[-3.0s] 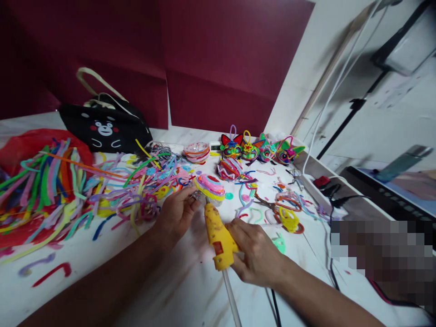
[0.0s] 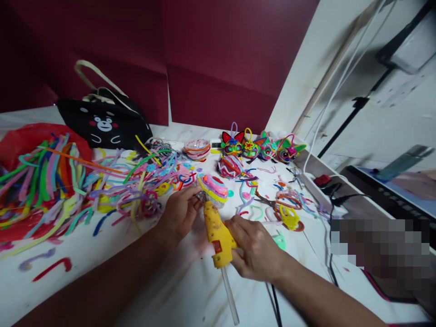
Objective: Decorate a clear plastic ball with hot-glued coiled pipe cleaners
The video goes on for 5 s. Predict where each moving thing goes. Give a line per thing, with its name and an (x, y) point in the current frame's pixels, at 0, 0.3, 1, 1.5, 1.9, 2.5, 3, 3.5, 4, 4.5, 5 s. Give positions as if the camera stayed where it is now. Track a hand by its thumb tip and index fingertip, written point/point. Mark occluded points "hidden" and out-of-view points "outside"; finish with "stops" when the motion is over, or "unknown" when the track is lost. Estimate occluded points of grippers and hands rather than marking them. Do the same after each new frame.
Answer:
left hand: (204, 185)/(195, 190) (203, 186)/(197, 190) (198, 183)/(191, 182) (203, 186)/(194, 189) (198, 183)/(189, 183) (203, 188)/(196, 191) (201, 185)/(192, 184) (195, 182)/(186, 180) (200, 185)/(191, 186) (204, 188)/(198, 189) (200, 185)/(192, 186)

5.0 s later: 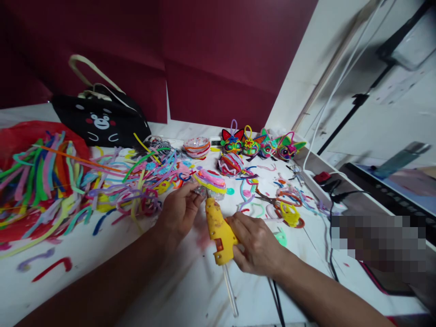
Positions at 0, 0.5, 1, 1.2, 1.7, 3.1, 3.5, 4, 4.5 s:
clear plastic ball with pink and yellow pipe cleaner coils: (210, 183) (207, 180) (206, 180) (207, 180) (207, 180) (206, 180) (208, 181) (204, 178) (191, 169)
yellow hot glue gun: (221, 233) (222, 233) (222, 234) (222, 233) (222, 234) (222, 233) (221, 234) (223, 232) (213, 242)
left hand: (200, 183)/(192, 184) (195, 180)/(187, 179) (197, 181)/(187, 180) (196, 182)/(187, 180) (194, 180)/(187, 180) (193, 180)/(184, 180) (195, 181)/(187, 180) (190, 179)/(183, 177) (180, 170)/(170, 172)
right hand: (230, 242)/(223, 227) (231, 242)/(224, 226) (231, 243)/(224, 229) (232, 243)/(225, 232) (233, 243)/(224, 228) (232, 243)/(224, 229) (233, 244)/(224, 229) (234, 242)/(224, 226) (223, 252)/(216, 233)

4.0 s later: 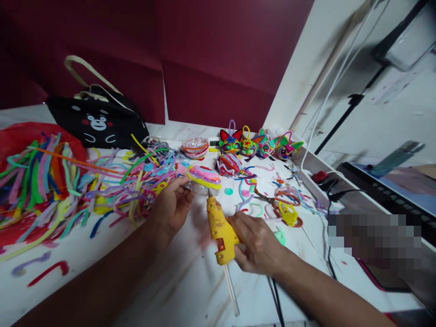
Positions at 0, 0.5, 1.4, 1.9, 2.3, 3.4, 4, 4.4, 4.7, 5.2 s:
clear plastic ball with pink and yellow pipe cleaner coils: (203, 179) (189, 169) (198, 176) (196, 174) (195, 172) (194, 172) (193, 171) (196, 172) (199, 174) (201, 174)
yellow hot glue gun: (222, 233) (212, 243) (203, 249) stops
lilac pipe cleaner: (241, 203) (241, 203) (240, 207) (241, 188) (224, 169) (226, 168) (231, 175) (228, 179) (229, 179) (225, 182)
left hand: (188, 180)/(182, 178) (178, 171)/(169, 173) (190, 176)/(186, 174) (196, 177)/(186, 177) (199, 177)/(192, 175) (202, 179)/(193, 174) (198, 177)/(189, 170) (198, 177)/(189, 173) (197, 177)/(190, 177) (194, 176)/(186, 177)
right hand: (233, 242)/(223, 226) (222, 253)/(215, 234) (243, 227)/(243, 230) (240, 190)/(243, 175) (208, 185)/(215, 183) (207, 183)/(210, 185) (215, 186)/(212, 184) (215, 186)/(215, 188) (214, 186)/(215, 191) (213, 185)/(218, 193)

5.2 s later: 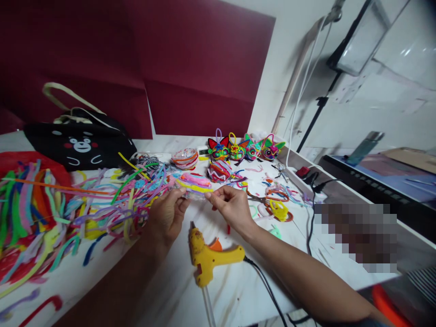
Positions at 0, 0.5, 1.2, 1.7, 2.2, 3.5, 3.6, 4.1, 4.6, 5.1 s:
lilac pipe cleaner: (217, 189) (212, 192) (206, 194) (204, 195) (201, 193) stops
left hand: (187, 188)/(179, 189) (186, 187)/(177, 188) (184, 188)/(175, 185) (185, 188)/(176, 185) (185, 184)/(180, 176) (200, 193)/(196, 193) (199, 192)/(195, 191) (198, 192)/(194, 192) (206, 197)/(198, 196) (196, 189)/(191, 185)
right hand: (205, 194)/(211, 200) (204, 195)/(215, 200) (205, 196)/(214, 197) (207, 197)/(207, 185) (209, 197)/(208, 186) (205, 194)/(208, 188) (206, 194)/(210, 187) (206, 194)/(215, 194) (204, 196)/(213, 196) (211, 191)/(211, 195)

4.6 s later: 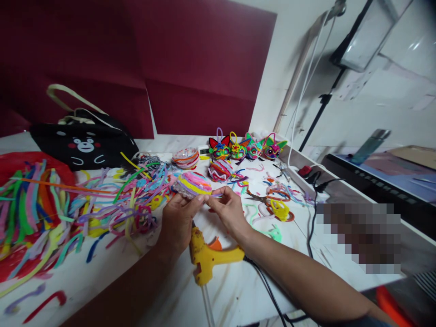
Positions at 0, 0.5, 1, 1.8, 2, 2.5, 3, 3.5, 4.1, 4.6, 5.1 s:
clear plastic ball with pink and yellow pipe cleaner coils: (193, 185) (191, 183) (193, 183) (198, 184) (200, 185) (201, 184) (199, 184) (199, 184) (197, 184) (197, 184) (182, 178)
lilac pipe cleaner: (202, 195) (200, 194) (201, 194) (202, 194) (203, 194) (203, 193) (200, 193) (200, 193) (199, 194) (199, 193) (182, 185)
left hand: (206, 196)/(198, 196) (196, 188)/(190, 184) (196, 188)/(190, 188) (191, 188)/(186, 184) (191, 189)/(187, 179) (194, 188)/(190, 178) (200, 190)/(195, 179) (204, 193)/(193, 182) (203, 192)/(193, 186) (203, 192)/(193, 182) (182, 185)/(174, 185)
right hand: (203, 195)/(213, 195) (210, 190)/(211, 195) (207, 195)/(209, 198) (209, 192)/(218, 194) (210, 194)/(220, 182) (211, 193)/(219, 182) (211, 194)/(219, 183) (209, 195)/(220, 185) (207, 194)/(217, 186) (206, 193)/(216, 186) (213, 268)/(208, 249)

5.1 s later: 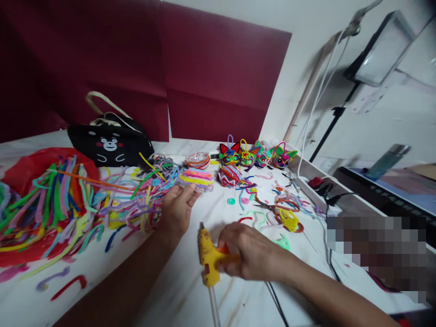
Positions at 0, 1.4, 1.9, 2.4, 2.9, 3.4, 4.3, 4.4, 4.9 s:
clear plastic ball with pink and yellow pipe cleaner coils: (196, 180) (212, 190) (212, 191) (211, 189) (210, 189) (215, 193) (210, 187) (210, 187) (214, 191)
yellow hot glue gun: (211, 256) (230, 231) (229, 232) (230, 233) (231, 232) (228, 236) (234, 230) (234, 230) (230, 235)
lilac pipe cleaner: (196, 186) (211, 196) (212, 197) (210, 195) (209, 194) (214, 198) (209, 193) (209, 193) (213, 196)
left hand: (196, 186)/(189, 186) (208, 195)/(205, 195) (209, 196)/(208, 195) (204, 195)/(201, 193) (202, 194)/(198, 191) (209, 195)/(208, 196) (200, 192)/(197, 190) (200, 192)/(197, 190) (206, 196)/(204, 196)
right hand: (222, 269)/(218, 250) (232, 233)/(230, 228) (231, 232)/(232, 234) (236, 231)/(234, 234) (234, 234)/(234, 234) (234, 236)/(231, 235) (236, 233)/(236, 235) (236, 234)/(236, 235) (234, 237)/(232, 236)

